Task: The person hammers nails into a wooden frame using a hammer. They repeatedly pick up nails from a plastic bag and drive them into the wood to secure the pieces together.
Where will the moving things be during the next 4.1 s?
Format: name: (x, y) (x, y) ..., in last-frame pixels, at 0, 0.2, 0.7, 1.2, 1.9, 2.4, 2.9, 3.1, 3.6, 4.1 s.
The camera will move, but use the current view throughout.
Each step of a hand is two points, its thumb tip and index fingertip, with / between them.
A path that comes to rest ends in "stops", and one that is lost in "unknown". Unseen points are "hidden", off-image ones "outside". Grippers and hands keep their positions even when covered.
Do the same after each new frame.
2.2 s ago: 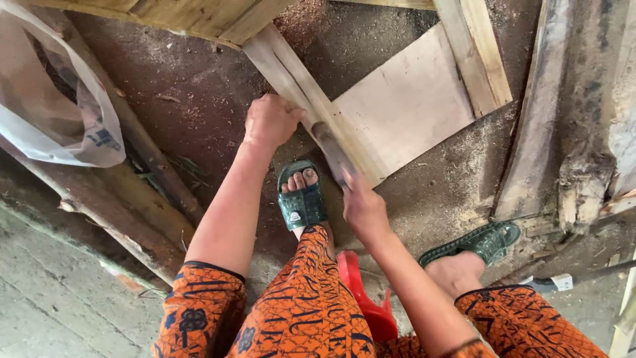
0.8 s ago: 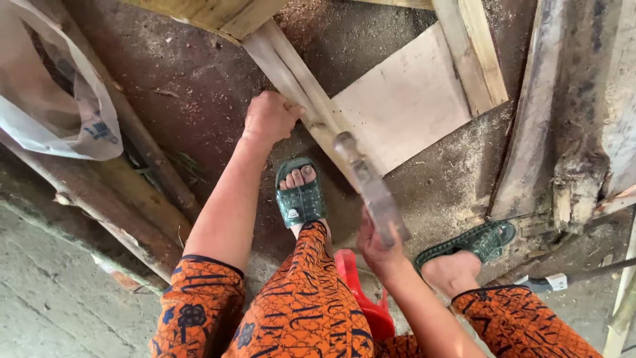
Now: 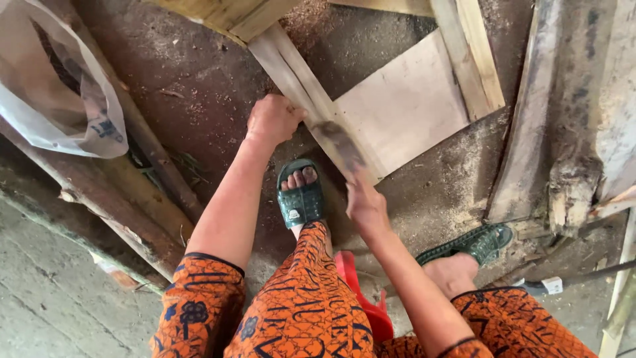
claw hammer: (353, 169) (389, 181) (369, 193) (394, 200) (341, 166) (345, 170) (359, 164) (445, 181) (463, 221) (463, 221)
wooden frame with plywood panel: (363, 82) (361, 82) (359, 82) (362, 85) (361, 84) (359, 85) (359, 84) (362, 80) (386, 69) (366, 69)
left hand: (300, 113)/(292, 124) (319, 127)/(291, 128) (298, 111)/(290, 113) (299, 112)/(291, 116) (296, 111)/(290, 120) (295, 113)/(289, 120) (298, 116)/(288, 126) (314, 124)/(299, 145) (312, 132)/(293, 128) (338, 154)/(313, 158)
right hand: (350, 194)/(347, 182) (384, 200)/(389, 177) (359, 216)/(359, 204) (370, 203)/(362, 204) (339, 179)/(338, 157) (348, 193)/(348, 171) (359, 181)/(357, 162) (428, 194)/(453, 170) (490, 133)/(508, 110) (486, 87)/(483, 78)

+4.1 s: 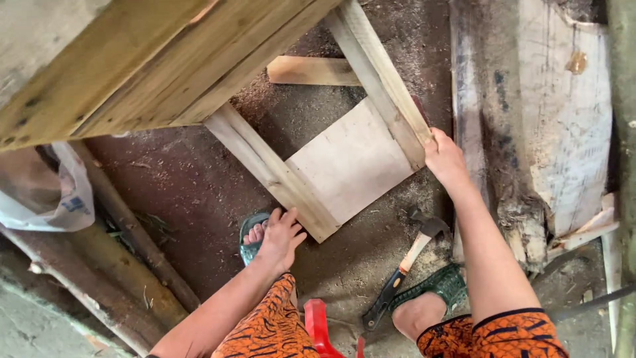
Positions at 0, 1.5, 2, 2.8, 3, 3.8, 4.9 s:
wooden frame with plywood panel: (323, 129) (220, 149) (216, 143) (268, 129) (269, 120) stops
left hand: (295, 210)/(278, 212) (176, 210)/(150, 198) (160, 192)/(156, 192) (177, 164)/(168, 156) (99, 177)/(99, 163) (75, 154)/(54, 149) (290, 292)/(297, 276)
right hand: (424, 141)/(424, 132) (314, 160)/(318, 139) (306, 124)/(303, 120) (372, 172)/(367, 155) (412, 197)/(407, 180) unknown

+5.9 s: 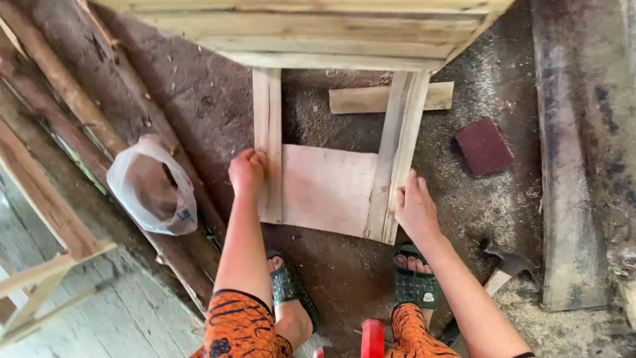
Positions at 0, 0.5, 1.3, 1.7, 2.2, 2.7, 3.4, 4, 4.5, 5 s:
claw hammer: (494, 284) (494, 284) (494, 284) (494, 284) (484, 289) (510, 300) (476, 315) (462, 264) (437, 224) (438, 221)
small metal nail: hidden hidden (392, 253) (409, 243) (364, 198) hidden hidden (392, 176) (399, 171) (399, 171)
left hand: (256, 160)/(255, 155) (264, 152)/(261, 146) (389, 241)/(395, 238) (408, 246)/(411, 240) (363, 199)/(362, 196) (322, 218)/(320, 213) (351, 201)/(351, 195) (392, 178)/(390, 175) (399, 171)/(397, 171) (396, 170)/(395, 172)
right hand: (398, 194)/(410, 173) (403, 202)/(411, 174) (397, 255)/(399, 250) (415, 240)/(412, 237) (467, 290)/(509, 273) (486, 304)/(518, 282) (460, 312)/(456, 291) (448, 259)/(451, 234) (431, 218)/(439, 203) (431, 228)/(433, 210)

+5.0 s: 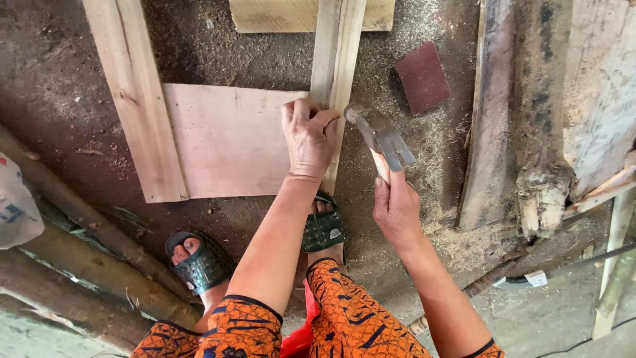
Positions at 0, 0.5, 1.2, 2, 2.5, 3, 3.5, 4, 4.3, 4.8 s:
claw hammer: (384, 171) (385, 173) (376, 167) (396, 174) (392, 174) (381, 161) (382, 163) (388, 170) (383, 170) (388, 178)
left hand: (336, 114)/(335, 118) (333, 112)/(333, 122) (326, 124)/(320, 122) (335, 123)/(333, 113) (342, 112)/(333, 115) (334, 120)/(328, 120) (333, 122)/(324, 117) (335, 120)/(319, 112) stops
right hand: (380, 181)/(380, 161) (381, 182)/(382, 160) (372, 176)/(376, 152) (393, 181)/(400, 161) (384, 184)/(389, 170) (375, 176)/(374, 185) (383, 180)/(382, 168) (385, 178)/(387, 160) (380, 181)/(385, 164) (382, 183)/(376, 170)

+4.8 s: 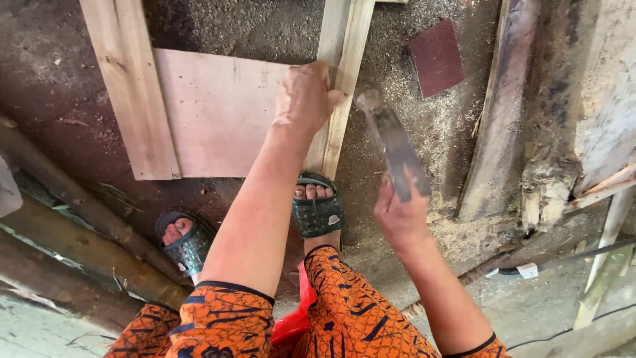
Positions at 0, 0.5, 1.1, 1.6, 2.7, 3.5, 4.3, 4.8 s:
claw hammer: (396, 167) (413, 176) (436, 205) (426, 163) (397, 160) (404, 192) (408, 171) (410, 183)
wooden frame with plywood panel: (234, 67) (263, 90) (263, 90) (284, 81) stops
left hand: (343, 98)/(327, 88) (175, 92)/(119, 100) (215, 168)/(185, 152) (386, 65)/(378, 74) (371, 71)/(373, 54) (374, 79)/(374, 69) (367, 80)/(378, 67) (367, 75)/(378, 65)
right hand: (388, 171)/(382, 158) (404, 186)/(416, 161) (431, 206)/(452, 176) (418, 176)/(427, 151) (403, 163)/(397, 147) (412, 184)/(412, 167) (417, 168)/(406, 153) (419, 183)/(404, 165)

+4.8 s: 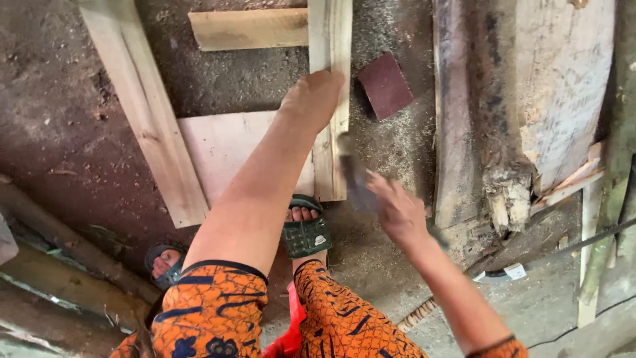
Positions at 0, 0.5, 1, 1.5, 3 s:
claw hammer: (378, 194) (365, 175) (389, 181) (416, 151) (380, 157)
left hand: (323, 101)/(332, 92) (318, 105)/(327, 86) (318, 109)/(324, 90) (310, 113)/(319, 86) (310, 105)/(318, 82)
right hand: (387, 193)/(371, 178) (368, 183)/(364, 165) (386, 193)/(387, 164) (404, 159)/(401, 110) (378, 167)/(380, 121)

